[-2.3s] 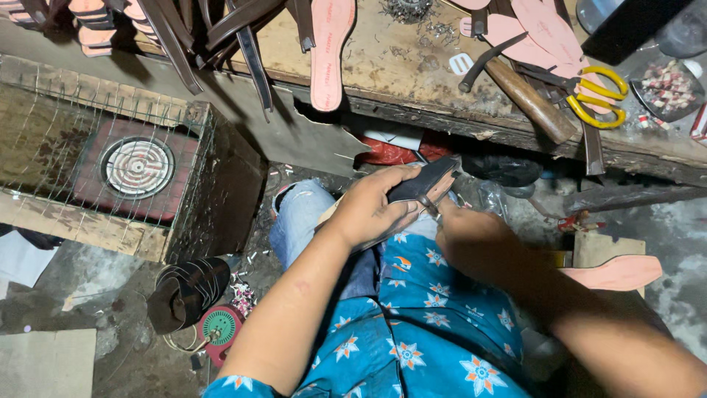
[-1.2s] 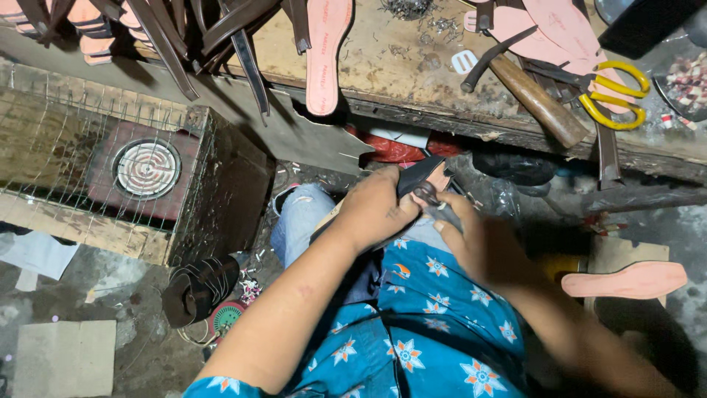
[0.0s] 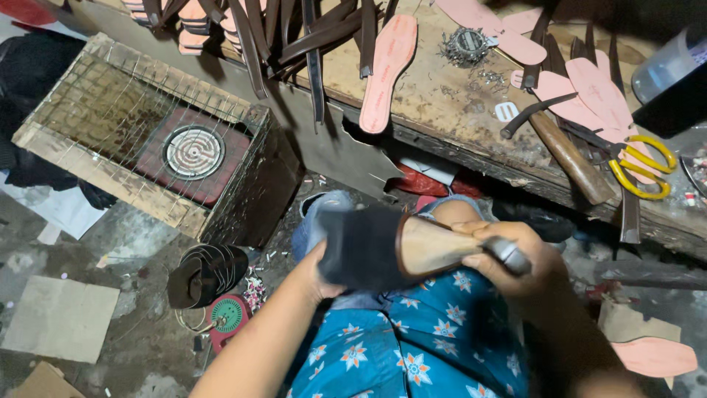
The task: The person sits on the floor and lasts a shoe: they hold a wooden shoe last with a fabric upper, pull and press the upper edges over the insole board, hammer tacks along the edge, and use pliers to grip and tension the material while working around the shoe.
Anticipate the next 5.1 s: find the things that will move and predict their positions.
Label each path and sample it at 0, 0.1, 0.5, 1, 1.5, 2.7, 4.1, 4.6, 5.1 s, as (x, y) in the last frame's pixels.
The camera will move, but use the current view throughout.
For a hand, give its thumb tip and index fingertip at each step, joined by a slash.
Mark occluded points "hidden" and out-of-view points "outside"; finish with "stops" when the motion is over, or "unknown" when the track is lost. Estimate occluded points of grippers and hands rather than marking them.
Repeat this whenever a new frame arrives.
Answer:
wooden shoe last with black upper: (400, 248) (386, 278) (378, 228) (378, 241) (391, 211) (321, 228) (326, 224) (328, 226) (316, 230)
metal lasting pliers: (506, 254) (478, 273) (513, 214) (476, 232) (431, 257) (381, 251) (373, 237) (374, 243) (374, 252)
left hand: (365, 216)/(386, 238) (363, 238)/(392, 252) (352, 247)/(385, 220) (347, 261)/(381, 235) (296, 252)/(324, 209) (330, 233)/(331, 196) (332, 226)/(329, 191) (336, 236)/(338, 203) (333, 232)/(325, 204)
right hand: (469, 258)/(474, 233) (456, 269)/(460, 243) (467, 217)/(471, 200) (439, 236)/(446, 204) (405, 248)/(396, 236) (392, 291)/(367, 269) (367, 262)/(356, 254) (396, 267)/(362, 263) (358, 275)/(353, 265)

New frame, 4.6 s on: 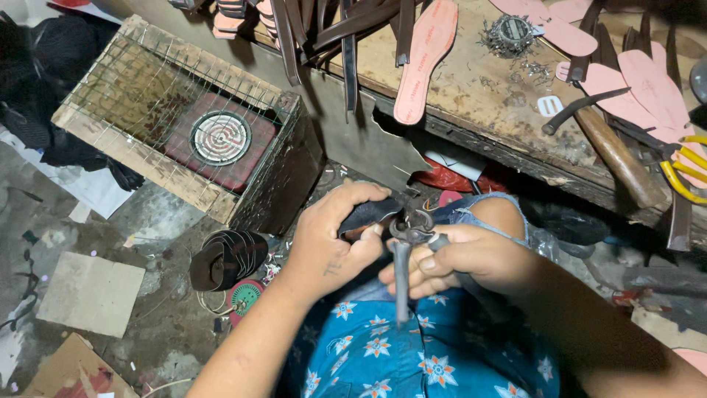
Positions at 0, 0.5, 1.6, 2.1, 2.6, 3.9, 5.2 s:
wooden shoe last with black upper: (369, 219) (357, 222) (335, 208) (121, 248) (195, 167) (194, 156) (190, 234)
metal lasting pliers: (412, 238) (408, 246) (465, 261) (515, 230) (557, 242) (575, 245) (551, 237)
left hand: (376, 229)/(381, 196) (375, 225)/(368, 196) (287, 229)/(307, 210) (121, 272)/(108, 281) (180, 198)/(171, 199) (184, 182)/(179, 182) (170, 233)/(165, 241)
right hand: (436, 263)/(397, 257) (392, 269)/(386, 258) (474, 287)/(444, 270) (509, 236)/(519, 228) (542, 242)/(559, 245) (549, 237)/(565, 241) (538, 244)/(553, 245)

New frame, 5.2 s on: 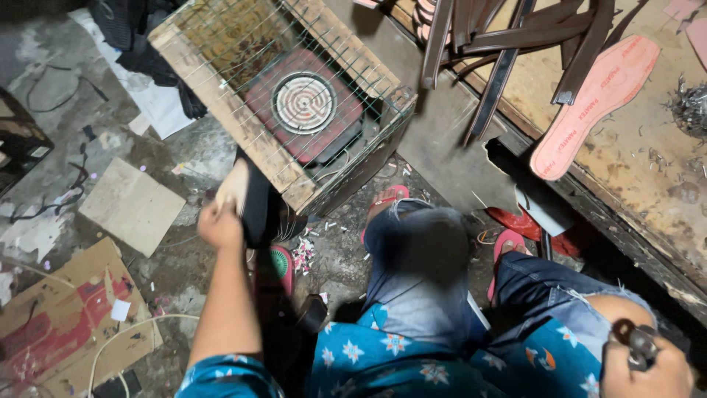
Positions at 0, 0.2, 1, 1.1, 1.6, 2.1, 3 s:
wooden shoe last with black upper: (249, 197) (227, 249) (406, 265) (407, 264) (459, 333) (518, 363) (439, 338)
metal lasting pliers: (637, 345) (609, 324) (465, 258) (463, 261) (507, 334) (542, 334) (462, 316)
left hand: (230, 191)/(223, 197) (203, 264)/(216, 254) (387, 283)/(387, 214) (398, 278)/(391, 213) (459, 327)/(468, 287) (528, 369)/(550, 333) (442, 325)/(459, 295)
right hand: (618, 347)/(636, 354) (591, 325)/(613, 326) (431, 283)/(447, 254) (435, 289)/(453, 256) (505, 387)/(480, 345) (570, 391)/(575, 367) (496, 363)/(496, 334)

